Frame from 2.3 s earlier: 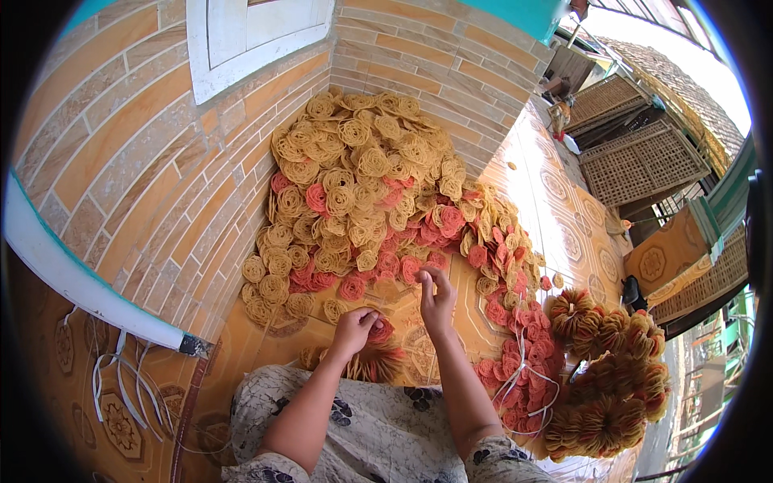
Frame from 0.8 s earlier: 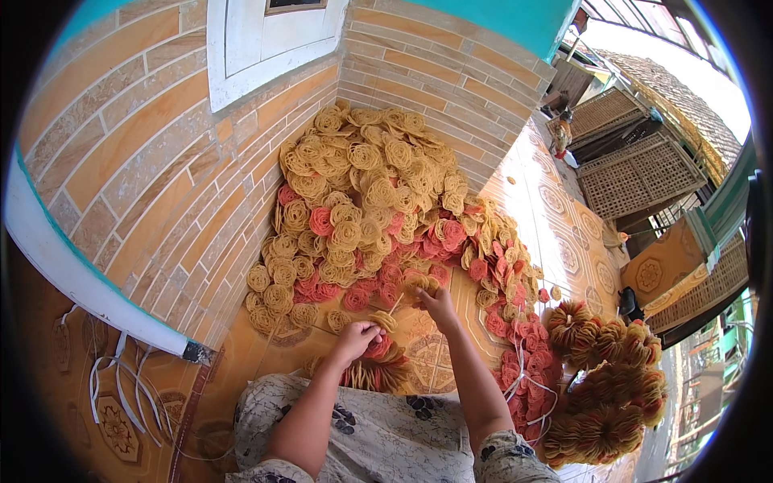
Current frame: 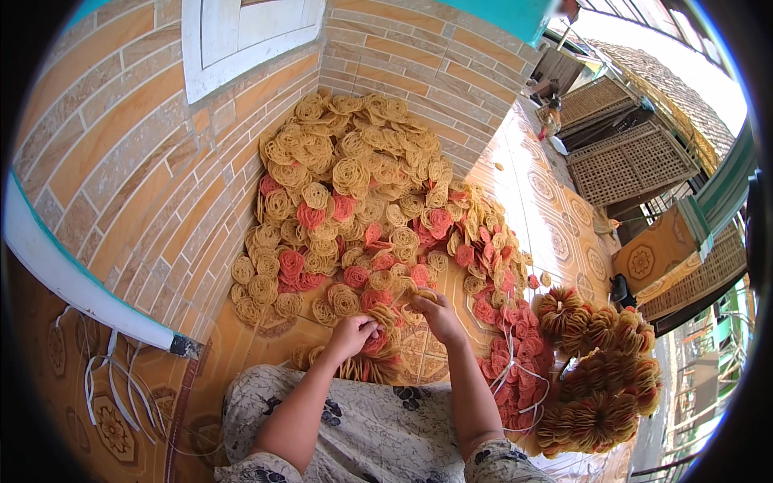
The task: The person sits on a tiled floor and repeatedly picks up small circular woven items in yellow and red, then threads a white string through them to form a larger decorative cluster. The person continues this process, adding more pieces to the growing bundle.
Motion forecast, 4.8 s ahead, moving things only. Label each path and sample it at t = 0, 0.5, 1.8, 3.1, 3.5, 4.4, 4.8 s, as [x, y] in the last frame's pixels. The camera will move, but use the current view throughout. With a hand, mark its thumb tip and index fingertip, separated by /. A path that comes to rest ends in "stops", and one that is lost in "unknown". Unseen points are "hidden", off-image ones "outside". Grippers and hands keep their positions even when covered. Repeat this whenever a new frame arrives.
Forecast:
right hand: [419, 295]/[409, 291] [424, 291]/[411, 284] [418, 297]/[417, 295] [419, 297]/[425, 288] [424, 287]/[422, 281] [424, 290]/[419, 283] [422, 271]/[424, 267]

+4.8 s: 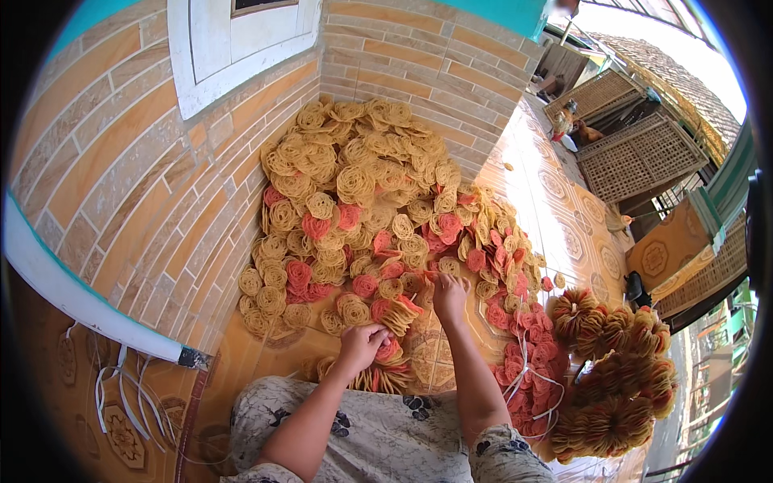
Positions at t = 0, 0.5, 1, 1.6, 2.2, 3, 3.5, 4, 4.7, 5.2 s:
strung bundle of yellow and red woven discs: [384, 366] [386, 368] [390, 369] [383, 362] [380, 350] [408, 344] [387, 361] [362, 346] stops
red woven disc: [430, 277] [423, 293] [425, 312] hidden hidden hidden hidden hidden hidden hidden
left hand: [386, 330]/[388, 331] [390, 331]/[391, 333] [398, 337]/[396, 336] [292, 356]/[285, 347] [287, 332]/[285, 329] [282, 339]/[275, 340] [294, 345]/[284, 343] [279, 324]/[275, 327] [255, 318]/[257, 319] [264, 319]/[264, 320]
right hand: [432, 277]/[434, 274] [435, 295]/[431, 293] [431, 310]/[433, 312] [490, 331]/[490, 334] [468, 333]/[466, 332] [524, 325]/[521, 329] [526, 306]/[515, 309] [473, 314]/[468, 313] [464, 331]/[460, 329] [455, 362]/[456, 358]

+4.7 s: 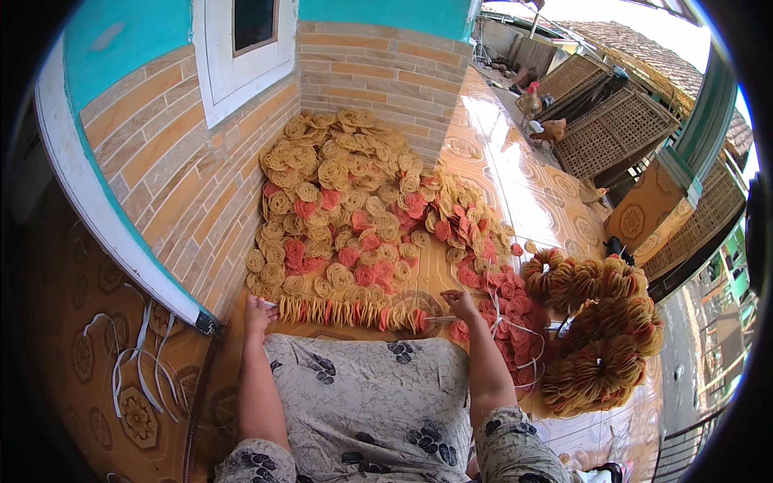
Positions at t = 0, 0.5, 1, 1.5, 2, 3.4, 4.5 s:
strung bundle of yellow and red woven discs: [351, 314] [353, 314] [352, 312] [347, 312] [347, 315] [369, 324] [379, 325]
left hand: [259, 296]/[261, 297] [267, 295]/[267, 297] [265, 292]/[270, 294] [260, 294]/[264, 297] [266, 297]/[268, 296] [355, 303]/[355, 300] [369, 300]/[362, 302]
right hand: [442, 295]/[440, 295] [436, 322]/[437, 320] [438, 319]/[440, 319] [445, 314]/[444, 315] [436, 304]/[434, 302] [362, 296]/[360, 296] [375, 289]/[380, 298]

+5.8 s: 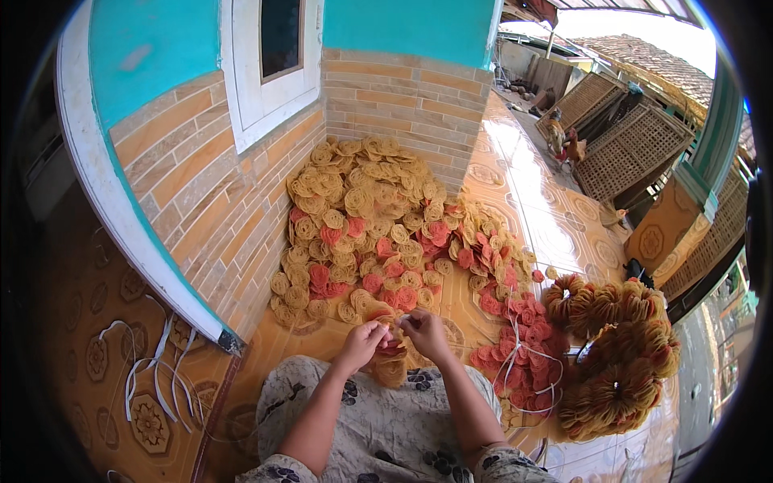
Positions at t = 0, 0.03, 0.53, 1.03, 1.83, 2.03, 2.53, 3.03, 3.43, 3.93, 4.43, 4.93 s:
strung bundle of yellow and red woven discs: [386, 350] [386, 350] [385, 351] [381, 350] [378, 344] [379, 339] [380, 349] [378, 347] [372, 347] [374, 341] [359, 327] [401, 339]
left hand: [383, 324]/[387, 335] [385, 326]/[389, 336] [383, 330]/[383, 333] [365, 326]/[361, 326] [365, 333]/[353, 337] [354, 334]/[346, 339] [378, 327]/[378, 327] [369, 326]/[368, 326] [368, 329]/[361, 326] [347, 340]/[335, 342] [320, 309]/[355, 319] [354, 317]/[388, 327]
right hand: [398, 324]/[404, 328] [397, 325]/[404, 329] [385, 319]/[387, 311] [380, 335]/[384, 335] [401, 319]/[398, 325] [406, 324]/[403, 327] [374, 323]/[379, 318] [382, 326]/[385, 326] [379, 325]/[380, 331] [399, 326]/[399, 332] [415, 309]/[388, 320] [464, 326]/[426, 324]

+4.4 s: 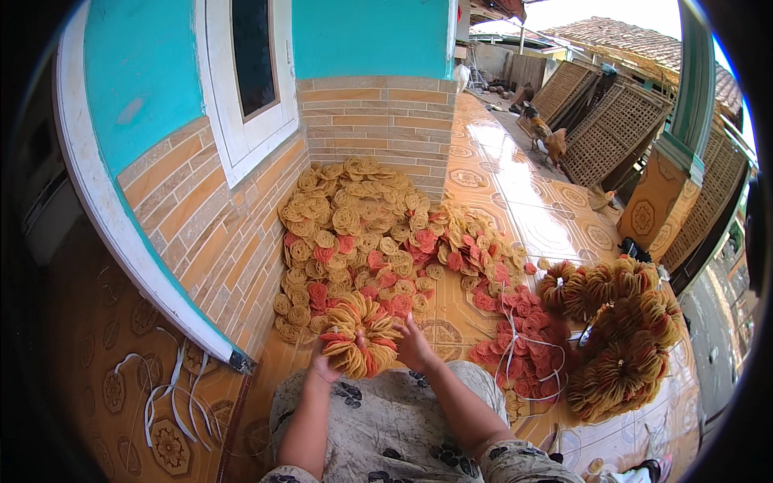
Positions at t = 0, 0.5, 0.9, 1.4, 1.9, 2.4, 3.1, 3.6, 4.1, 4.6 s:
strung bundle of yellow and red woven discs: [360, 337] [397, 343] [578, 297] [648, 291] stops
white plastic string: hidden [517, 336] [517, 336] [517, 336] [504, 334] [374, 356] [299, 339] [374, 319] [367, 326] [364, 334]
thin wooden needle: hidden hidden hidden hidden hidden hidden hidden [398, 310] [382, 331] [383, 329]
left hand: [320, 322]/[354, 328] [350, 326]/[383, 331] [361, 338]/[376, 339] [352, 343]/[364, 341] [366, 348]/[374, 344] [356, 337]/[366, 332] [116, 320]/[124, 322] [374, 316]/[376, 321] [375, 326]/[375, 328] [374, 323]/[377, 328]
right hand: [409, 313]/[386, 327] [454, 322]/[418, 325] [603, 278]/[606, 269] [641, 278]/[653, 261] [495, 326]/[501, 329] [387, 369]/[391, 368] [472, 323]/[474, 322] [401, 308]/[397, 307] [379, 324]/[380, 323] [382, 320]/[382, 320]

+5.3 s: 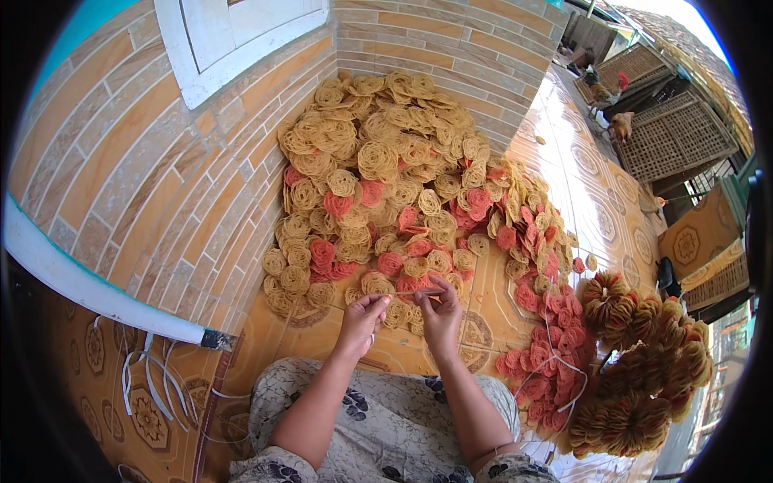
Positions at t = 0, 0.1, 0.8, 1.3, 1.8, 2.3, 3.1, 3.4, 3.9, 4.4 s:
white plastic string: [372, 337] [373, 337] [374, 338] [374, 337] [373, 338] [373, 348] [339, 336] [372, 323] stops
thin wooden needle: [406, 293] [407, 292] [402, 295] [403, 296] [402, 298] [401, 302] [344, 253] [416, 275] [422, 290] [425, 283]
handful of yellow woven discs: hidden hidden hidden hidden hidden [396, 315] [389, 294] [444, 276] [439, 271] [460, 271]
left hand: [387, 299]/[389, 298] [386, 299]/[389, 299] [382, 297]/[385, 297] [382, 296]/[384, 297] [381, 296]/[385, 295] [394, 306]/[390, 299] [344, 279]/[356, 284] [410, 297]/[412, 296] [409, 310]/[411, 310] [407, 308]/[408, 309]
right hand: [419, 293]/[427, 279] [418, 293]/[433, 276] [411, 297]/[421, 285] [411, 297]/[420, 286] [407, 300]/[415, 291] [410, 311]/[415, 296] [387, 303]/[384, 284] [448, 277]/[439, 275] [439, 279]/[435, 273] [451, 274]/[459, 254]

